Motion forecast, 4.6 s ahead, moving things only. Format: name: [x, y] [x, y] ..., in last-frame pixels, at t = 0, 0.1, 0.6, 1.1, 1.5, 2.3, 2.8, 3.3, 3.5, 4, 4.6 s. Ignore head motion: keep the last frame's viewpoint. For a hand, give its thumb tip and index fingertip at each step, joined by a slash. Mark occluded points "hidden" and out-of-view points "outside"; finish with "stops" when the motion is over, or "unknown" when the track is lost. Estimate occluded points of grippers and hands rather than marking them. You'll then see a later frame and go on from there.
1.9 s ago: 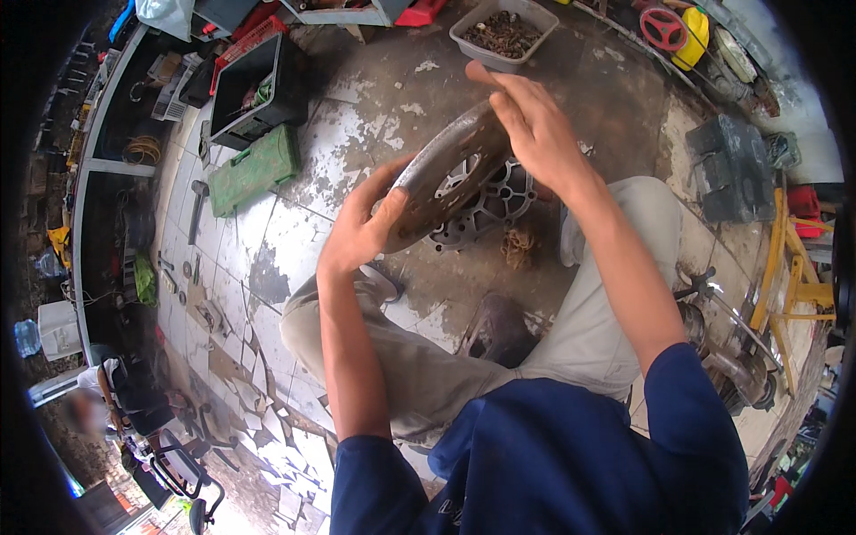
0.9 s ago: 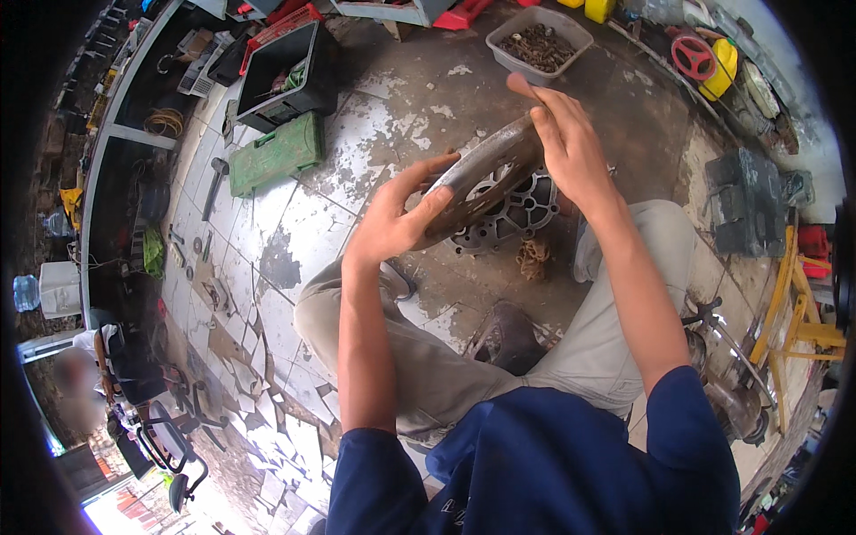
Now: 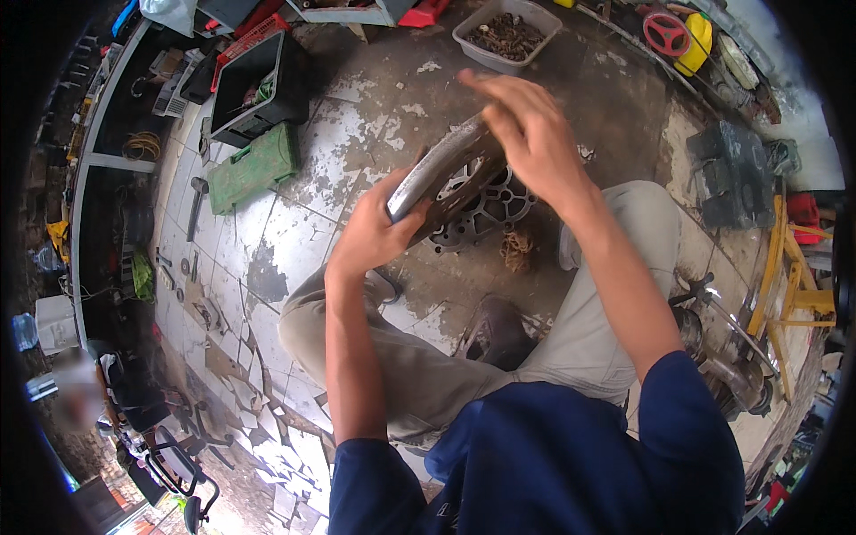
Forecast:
round metal flywheel disc: [448, 178] [442, 179] [479, 138] [460, 159] [459, 160] [442, 175] [450, 179] [455, 171] [454, 167] [450, 177] [443, 182]
piece of brown sandpaper: [469, 79] [456, 85] [399, 139] [482, 71] [499, 71] [437, 102] [428, 127] [453, 114] [446, 97] [452, 111] [451, 112]
left hand: [421, 207]/[419, 176] [417, 205]/[416, 172] [422, 212]/[423, 184] [434, 201]/[432, 169] [437, 197]/[433, 168] [435, 204]/[432, 171] [449, 205]/[445, 171] [444, 207]/[435, 157] [440, 205]/[431, 153] [430, 223]/[427, 163] [435, 220]/[429, 174]
right hand: [471, 116]/[477, 80] [454, 138]/[466, 94] [418, 208]/[408, 160] [490, 101]/[485, 70] [497, 98]/[499, 69] [453, 175]/[452, 115] [453, 183]/[455, 123] [459, 153]/[466, 105] [456, 137]/[465, 96] [458, 151]/[463, 103] [456, 152]/[458, 106]

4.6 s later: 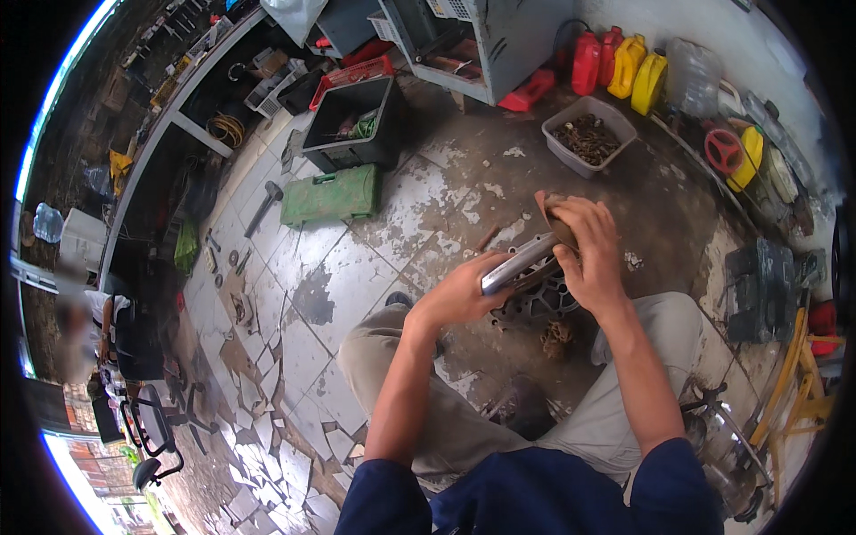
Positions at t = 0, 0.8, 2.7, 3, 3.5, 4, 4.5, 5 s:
round metal flywheel disc: [524, 265] [520, 267] [543, 267] [542, 259] [539, 261] [549, 255] [548, 250] [541, 252]
piece of brown sandpaper: [551, 211] [551, 209] [579, 203] [576, 193] [575, 194] [593, 196] stops
right hand: [548, 245]/[557, 208] [555, 236]/[566, 201] [605, 219]/[592, 206] [601, 215]/[590, 201] [600, 213]/[585, 196] [615, 212]/[604, 202] [622, 199]/[603, 184] [599, 223]/[593, 195]

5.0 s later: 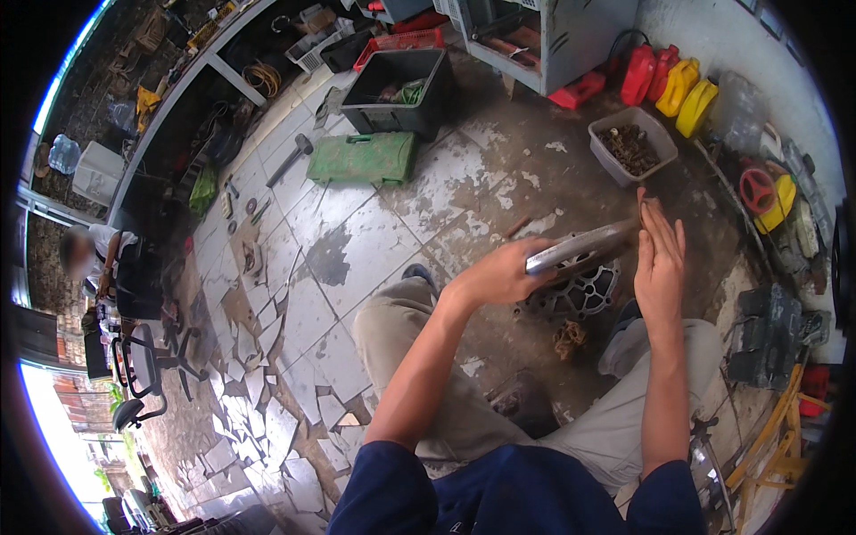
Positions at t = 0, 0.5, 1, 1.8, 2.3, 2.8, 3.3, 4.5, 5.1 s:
round metal flywheel disc: [583, 249] [581, 244] [583, 248] [582, 248] [583, 249] [575, 255] [579, 261] [565, 262] [570, 263]
piece of brown sandpaper: [643, 202] [635, 192] [641, 195] [642, 195] [632, 190] [629, 199] [626, 197] [637, 196] [637, 194]
left hand: [553, 276]/[560, 245] [551, 272]/[556, 244] [548, 282]/[553, 244] [544, 281]/[551, 244] [553, 281]/[559, 248] [550, 281]/[559, 237] [548, 259]/[544, 247] [522, 257]/[525, 252] [558, 243]/[547, 248]
right hand: [646, 231]/[643, 203] [646, 224]/[639, 196] [653, 219]/[645, 195] [647, 220]/[644, 194] [646, 221]/[640, 194] [636, 228]/[631, 204] [623, 228]/[624, 199] [641, 219]/[638, 195] [650, 219]/[640, 193]

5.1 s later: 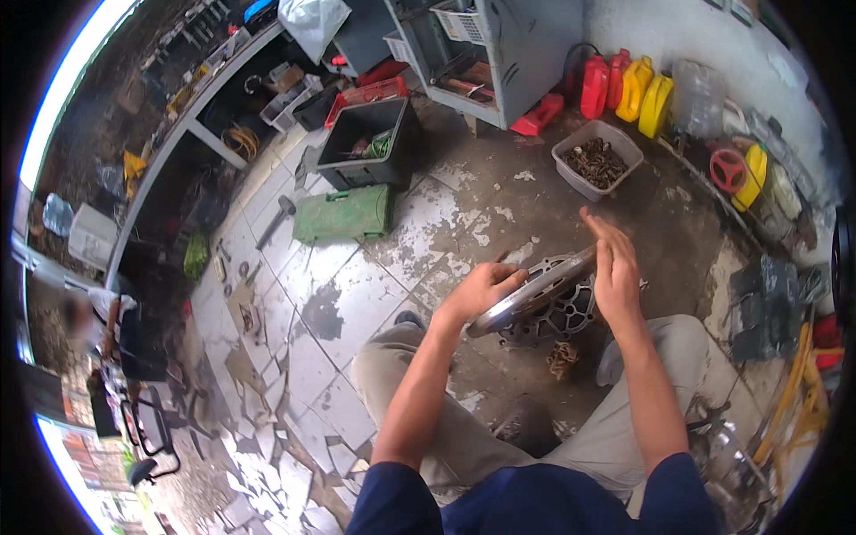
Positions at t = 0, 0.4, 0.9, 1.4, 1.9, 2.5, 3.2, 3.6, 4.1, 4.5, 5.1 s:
round metal flywheel disc: [535, 293] [525, 293] [533, 292] [536, 287] [535, 287] [534, 286] [567, 255] [566, 260] [557, 265] [523, 284] [527, 289]
piece of brown sandpaper: [587, 217] [580, 217] [583, 223] [583, 215] [571, 211] [586, 214] [615, 185] [600, 181] [606, 195] [565, 218] [574, 223]
left hand: [523, 276]/[515, 282] [500, 270]/[499, 275] [476, 272]/[481, 271] [517, 296]/[505, 272] [508, 298]/[501, 273] [481, 327]/[483, 280] [528, 274]/[520, 245] [530, 286]/[525, 257] [517, 294]/[511, 251] [493, 293]/[487, 268] [515, 299]/[508, 253]
right hand: [602, 238]/[590, 215] [587, 238]/[582, 219] [587, 239]/[584, 225] [588, 240]/[584, 219] [581, 239]/[571, 219] [593, 235]/[590, 215] [624, 198]/[618, 181] [616, 202]/[607, 186] [621, 208]/[609, 193] [583, 233]/[571, 220] [589, 229]/[575, 222]

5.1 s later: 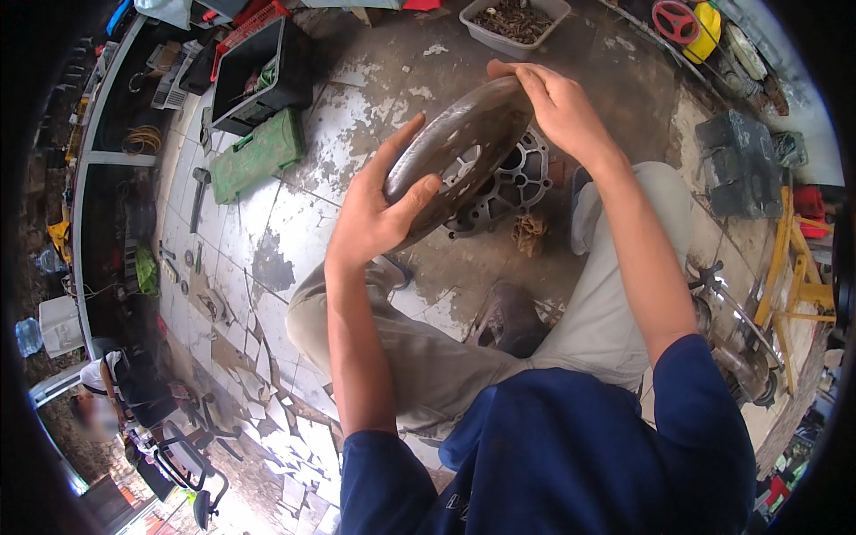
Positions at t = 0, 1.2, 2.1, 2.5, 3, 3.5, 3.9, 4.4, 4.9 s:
round metal flywheel disc: [457, 160] [477, 149] [441, 167] [458, 156] [463, 166] [466, 156] [457, 157] stops
piece of brown sandpaper: [499, 68] [502, 48] [430, 101] [457, 81] [474, 71] [489, 50] [471, 59] [472, 60] [475, 52]
left hand: [441, 178]/[418, 124] [464, 178]/[453, 151] [466, 180]/[456, 141] [463, 183]/[453, 135] [446, 180]/[443, 130] [432, 166]/[433, 137] [425, 163]/[425, 143] [432, 198]/[415, 156] [431, 193]/[415, 164]
right hand: [520, 70]/[501, 67] [522, 75]/[499, 57] [474, 140]/[452, 110] [495, 112]/[469, 86] [497, 108]/[477, 80] [518, 73]/[500, 54] [499, 90]/[483, 66] [502, 86]/[489, 63] [501, 77]/[487, 60]

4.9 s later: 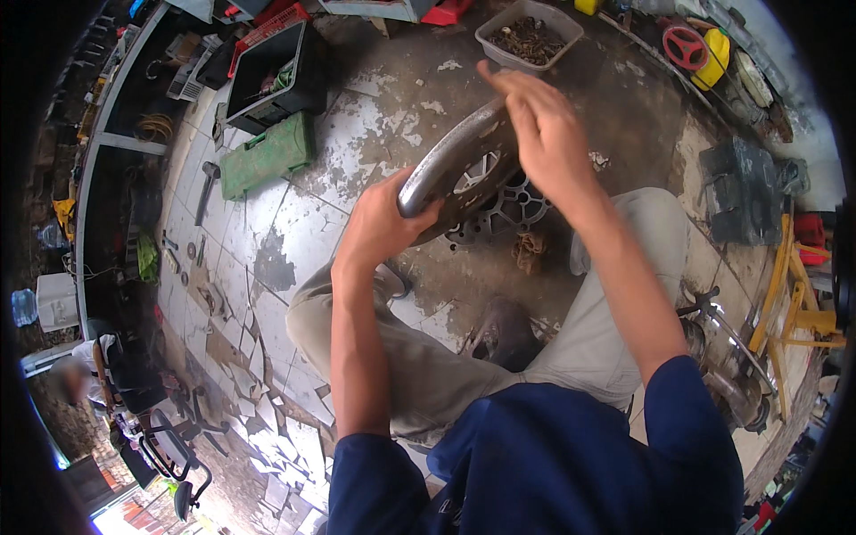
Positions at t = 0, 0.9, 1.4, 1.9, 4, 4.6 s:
round metal flywheel disc: [461, 170] [454, 172] [488, 162] [504, 156] [499, 155] [497, 152]
piece of brown sandpaper: [487, 71] [454, 102] [482, 92] [504, 84] [511, 81] [516, 77]
left hand: [436, 204]/[423, 176] [455, 205]/[441, 163] [480, 204]/[481, 157] [491, 204]/[489, 163] [484, 202]/[480, 163] [480, 197]/[481, 160]
right hand: [509, 96]/[498, 80] [491, 139]/[466, 112] [513, 124]/[487, 94] [526, 108]/[498, 77] [535, 113]/[516, 78] [552, 97]/[539, 75]

